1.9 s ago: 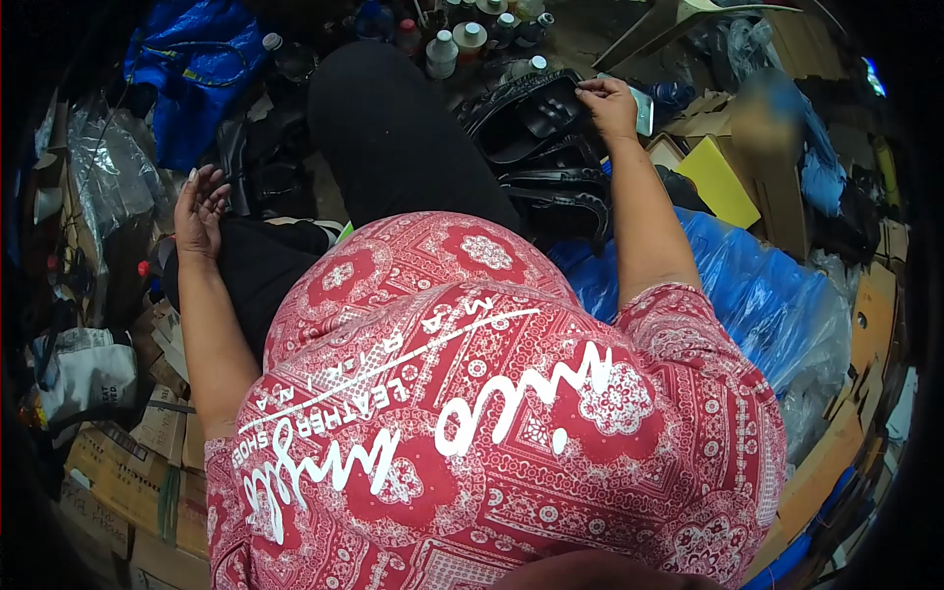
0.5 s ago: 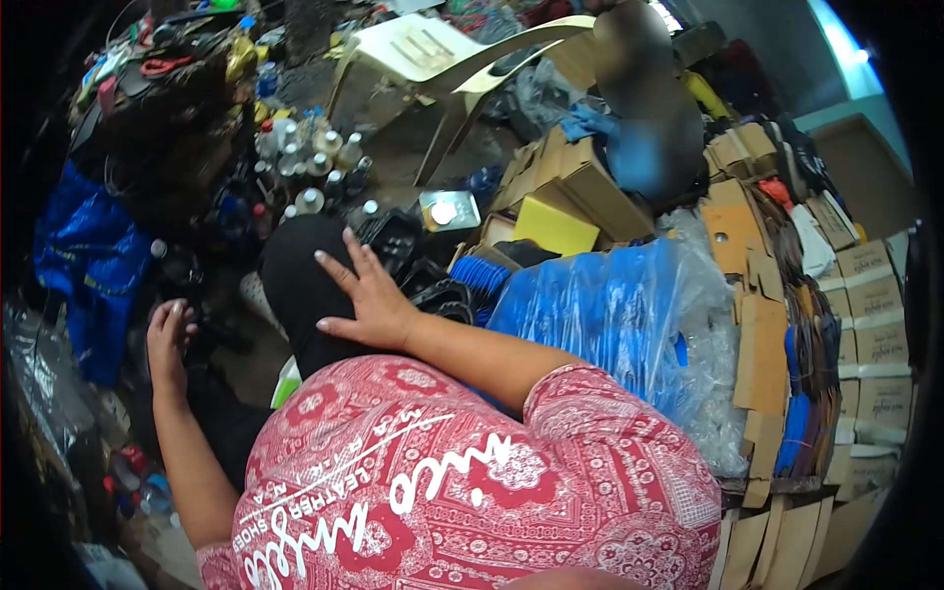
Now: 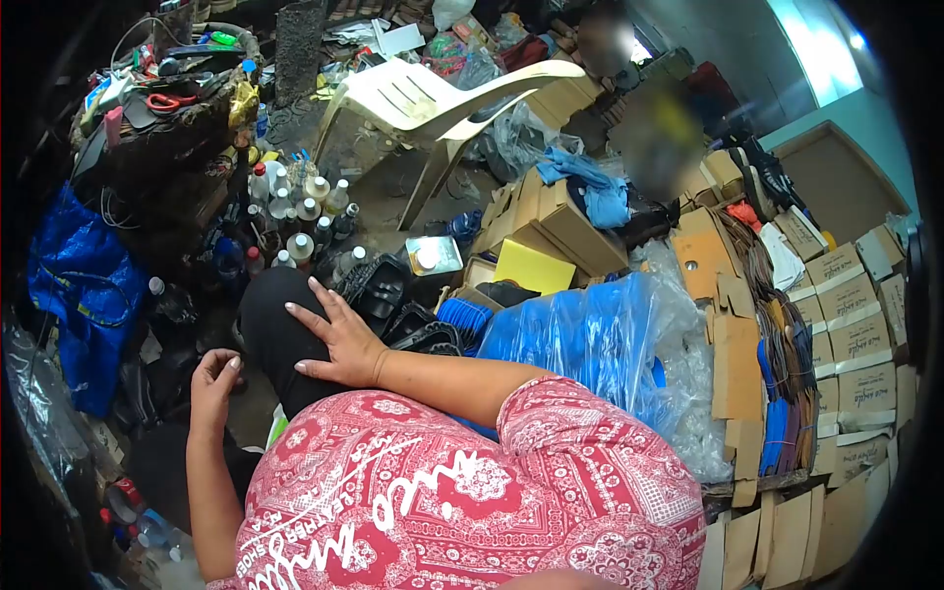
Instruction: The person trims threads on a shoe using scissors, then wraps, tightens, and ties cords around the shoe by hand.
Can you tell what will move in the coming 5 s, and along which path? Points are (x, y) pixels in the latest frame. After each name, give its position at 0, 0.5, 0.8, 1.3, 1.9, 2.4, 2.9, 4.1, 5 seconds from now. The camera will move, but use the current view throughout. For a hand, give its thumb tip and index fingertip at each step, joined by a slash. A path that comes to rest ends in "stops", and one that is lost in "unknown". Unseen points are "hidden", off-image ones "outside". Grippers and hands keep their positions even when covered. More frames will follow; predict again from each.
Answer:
black leather shoe upper: hidden hidden hidden hidden (177, 369) (177, 369) (168, 363) (186, 452) (200, 404)
black stitching cord with needles: hidden hidden hidden hidden hidden hidden hidden (171, 436) (169, 357)
small white fan with green handle: (279, 425) (279, 425) (279, 425) (279, 425) (279, 425) (234, 437) (237, 441) hidden hidden
left hand: (236, 360)/(238, 358) (232, 377)/(225, 374) (236, 387)/(227, 382) (254, 408)/(240, 401) (167, 408)/(161, 410) (167, 371)/(162, 365) (195, 381)/(187, 367) (195, 488)/(192, 483) (145, 453)/(136, 445)
right hand: (303, 367)/(291, 305) (307, 357)/(296, 305) (308, 357)/(297, 306) (258, 349)/(241, 304) (226, 432)/(228, 418) (218, 421)/(227, 417) (211, 417)/(219, 410) (162, 379)/(161, 400) (171, 316)/(159, 350)

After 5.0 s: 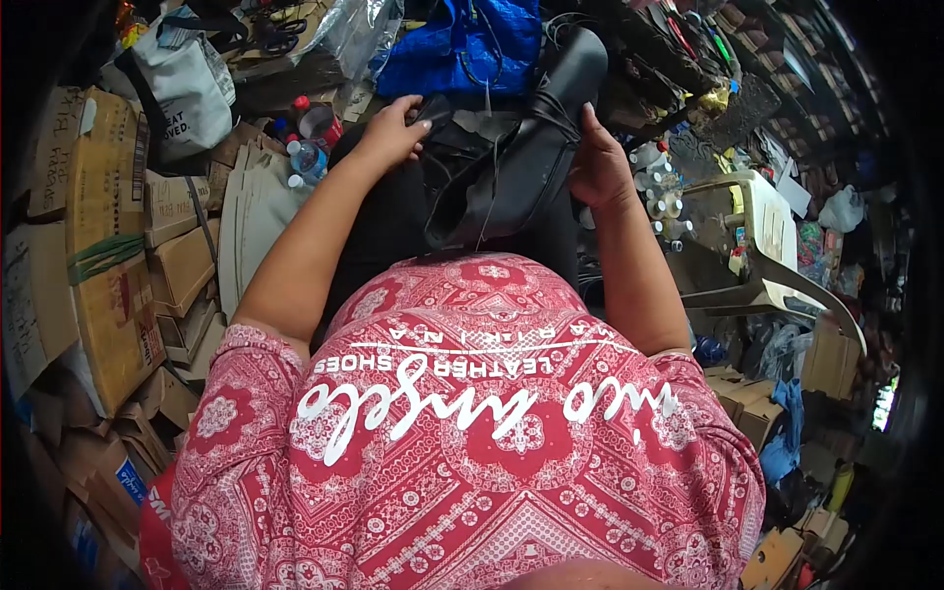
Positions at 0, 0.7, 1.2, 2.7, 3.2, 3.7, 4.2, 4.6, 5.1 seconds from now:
black leather shoe upper: (519, 155) (522, 138) (536, 135) (416, 122) (507, 115) (509, 143) (519, 155) (534, 152) (542, 154)
left hand: (433, 114)/(428, 107) (471, 135)/(460, 123) (456, 130)/(454, 129) (358, 115)/(376, 95) (467, 121)/(471, 112) (502, 173)/(503, 166) (478, 140)/(472, 138) (520, 154)/(516, 124) (550, 145)/(543, 133)
right hand: (587, 105)/(547, 103) (589, 116)/(564, 116) (601, 117)/(580, 114) (810, 213)/(807, 209) (825, 312)/(818, 312) (651, 220)/(664, 208) (582, 177)/(592, 148) (577, 174)/(583, 144) (576, 172)/(582, 141)

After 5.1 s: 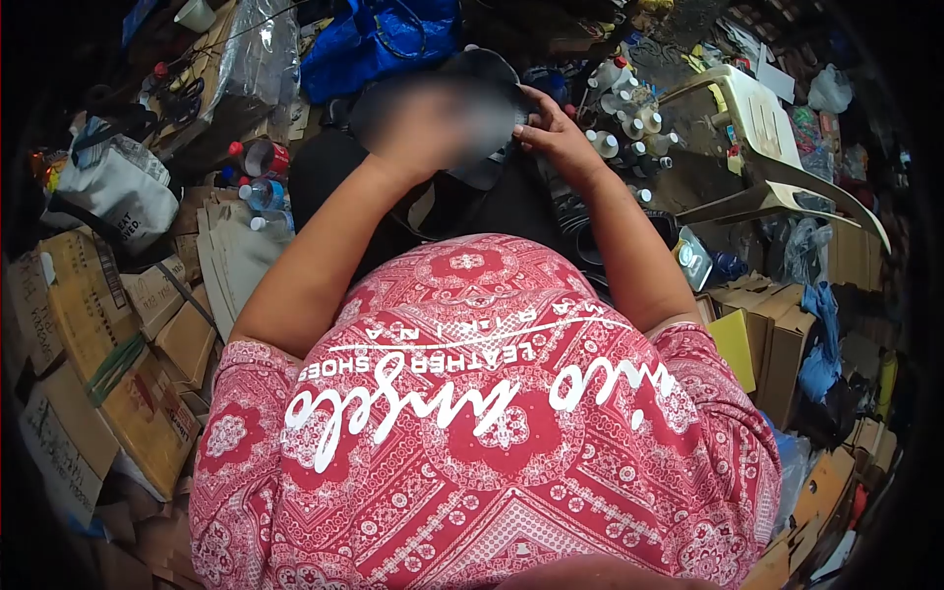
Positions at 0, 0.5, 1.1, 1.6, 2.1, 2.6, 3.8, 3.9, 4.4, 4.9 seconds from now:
black leather shoe upper: (469, 121) (476, 117) (462, 122) (467, 129) (451, 145) (447, 162) (436, 167) (438, 164) (432, 176) (434, 178)
black stitching cord with needles: hidden hidden hidden hidden hidden hidden (455, 170) (459, 171) (497, 176) (499, 165)
left hand: (469, 111)/(461, 98) (471, 121)/(468, 109) (444, 114)/(451, 100) (454, 133)/(440, 116) (468, 204)/(458, 212) (480, 228)/(451, 161) (444, 165)/(451, 155) (450, 165)/(453, 158) (445, 152)/(449, 144) (454, 152)/(460, 152)
right hand: (512, 128)/(514, 89) (514, 128)/(515, 90) (493, 131)/(488, 132) (485, 137)/(499, 149) (474, 146)/(490, 150) (468, 165)/(485, 155) (470, 177)/(475, 162) (470, 180)/(477, 166) (553, 128)/(552, 133) (539, 144)/(534, 173)

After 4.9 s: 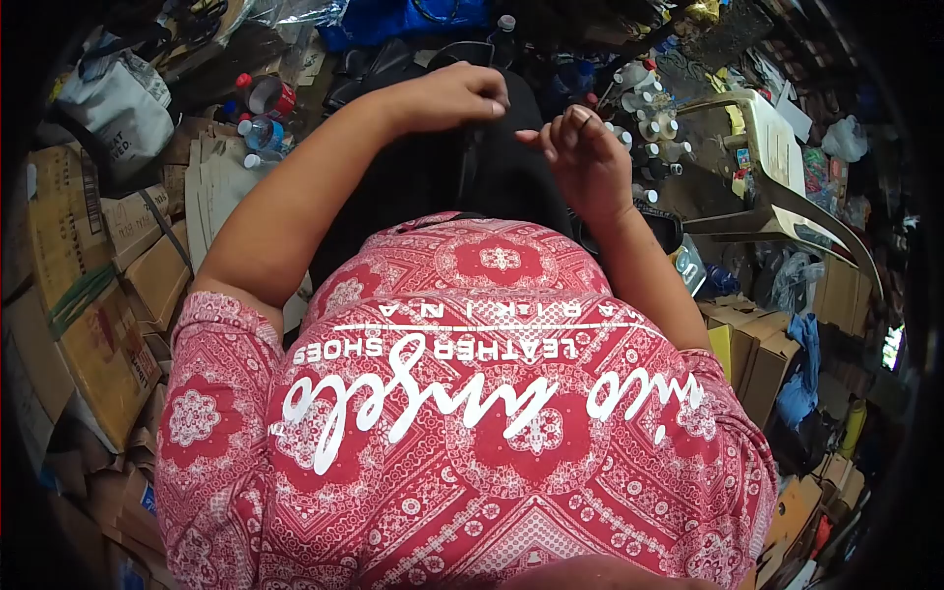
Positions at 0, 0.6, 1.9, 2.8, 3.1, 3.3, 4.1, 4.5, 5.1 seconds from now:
black stitching cord with needles: (538, 125) (505, 125) (493, 130) (491, 131) (491, 131) (487, 129) (480, 142) (493, 129) (510, 136)
left hand: (489, 105)/(494, 108) (458, 127)/(447, 118) (416, 86)/(410, 67) (463, 147)/(467, 132) (461, 154)/(464, 147) (457, 152)/(457, 141) (464, 153)/(468, 137) (465, 155)/(469, 135) (482, 154)/(490, 136)
right hand: (583, 113)/(573, 140) (580, 104)/(583, 126) (549, 134)/(549, 115) (511, 140)/(511, 131) (509, 139)/(509, 130) (512, 140)/(513, 130) (486, 156)/(486, 143) (509, 135)/(512, 117) (522, 132)/(534, 126)

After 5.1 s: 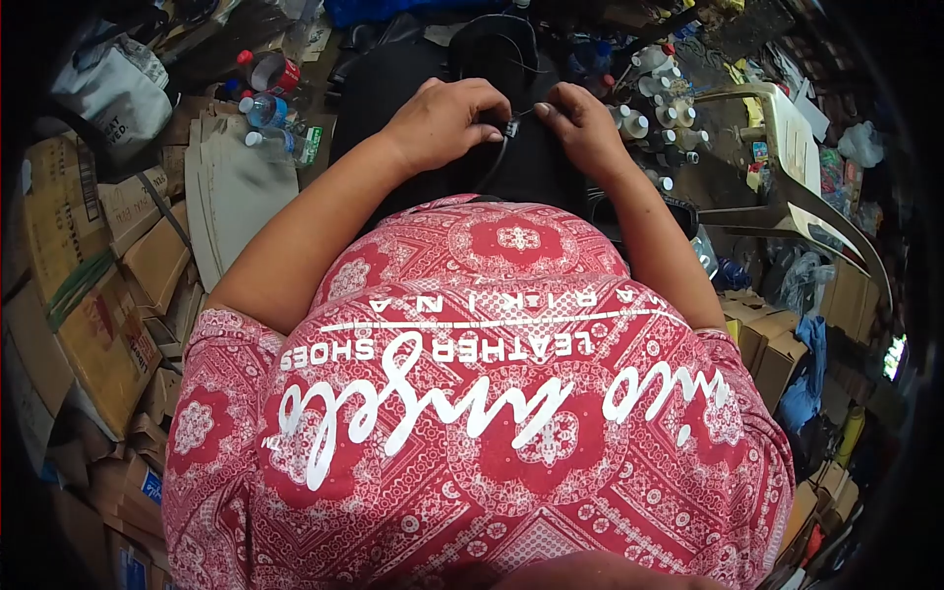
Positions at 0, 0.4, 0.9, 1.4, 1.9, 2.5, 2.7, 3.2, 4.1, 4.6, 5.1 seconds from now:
black stitching cord with needles: (524, 114) (518, 115) (530, 113) (517, 108) (527, 110) (568, 103) (557, 85) (545, 91) (486, 100) (512, 109) (506, 106)
left hand: (493, 132)/(502, 113) (484, 133)/(485, 112) (493, 136)/(498, 108) (480, 129)/(487, 113) (476, 70)/(477, 56) unknown
right hand: (537, 111)/(550, 105) (531, 119)/(548, 126) (540, 117)/(560, 130) (524, 113)/(551, 116) (592, 130)/(609, 130) (720, 121)/(703, 108) (766, 29)/(746, 4) (849, 109)/(827, 64) (521, 124)/(528, 108) (641, 95)/(631, 96) (600, 158)/(602, 143)

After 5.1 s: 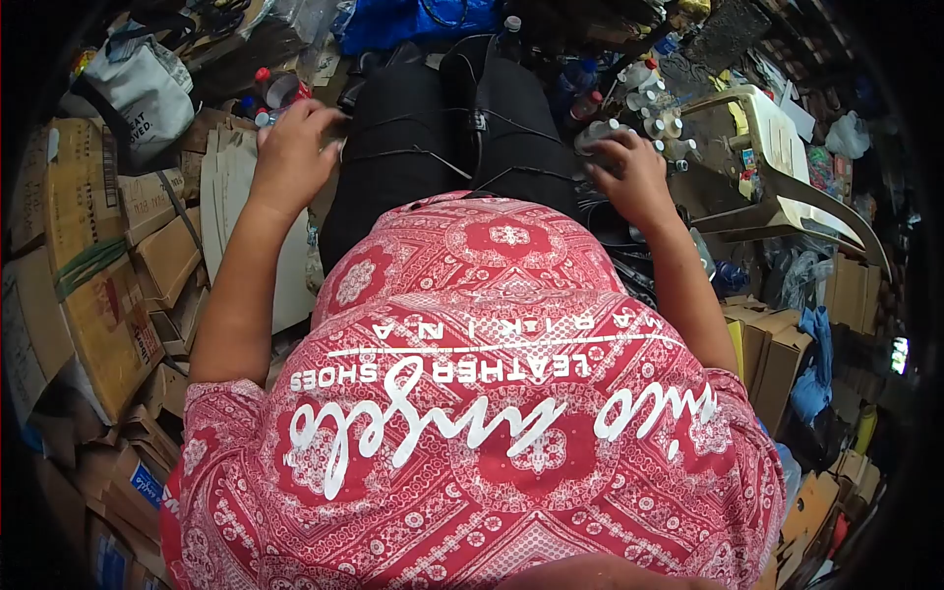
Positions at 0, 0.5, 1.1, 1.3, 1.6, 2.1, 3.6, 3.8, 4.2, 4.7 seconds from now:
black stitching cord with needles: (494, 121) (494, 120) (491, 115) (492, 118) (493, 120) (484, 130) (459, 120) (451, 113) (476, 111) (484, 117)
left hand: (341, 141)/(342, 123) (422, 145)/(423, 143) (469, 90)/(474, 73) (472, 100)/(485, 86) (476, 103)/(497, 93) (466, 116)/(496, 109) (384, 100)/(411, 81) (352, 131)/(371, 115) (431, 116)/(444, 102) (440, 117)/(457, 107)
right hand: (590, 167)/(590, 153) (522, 170)/(512, 156) (524, 127)/(507, 113) (525, 128)/(510, 114) (531, 122)/(521, 113) (524, 140)/(512, 125) (521, 138)/(507, 124) (522, 138)/(502, 120) (534, 126)/(509, 112) (536, 119)/(507, 111)

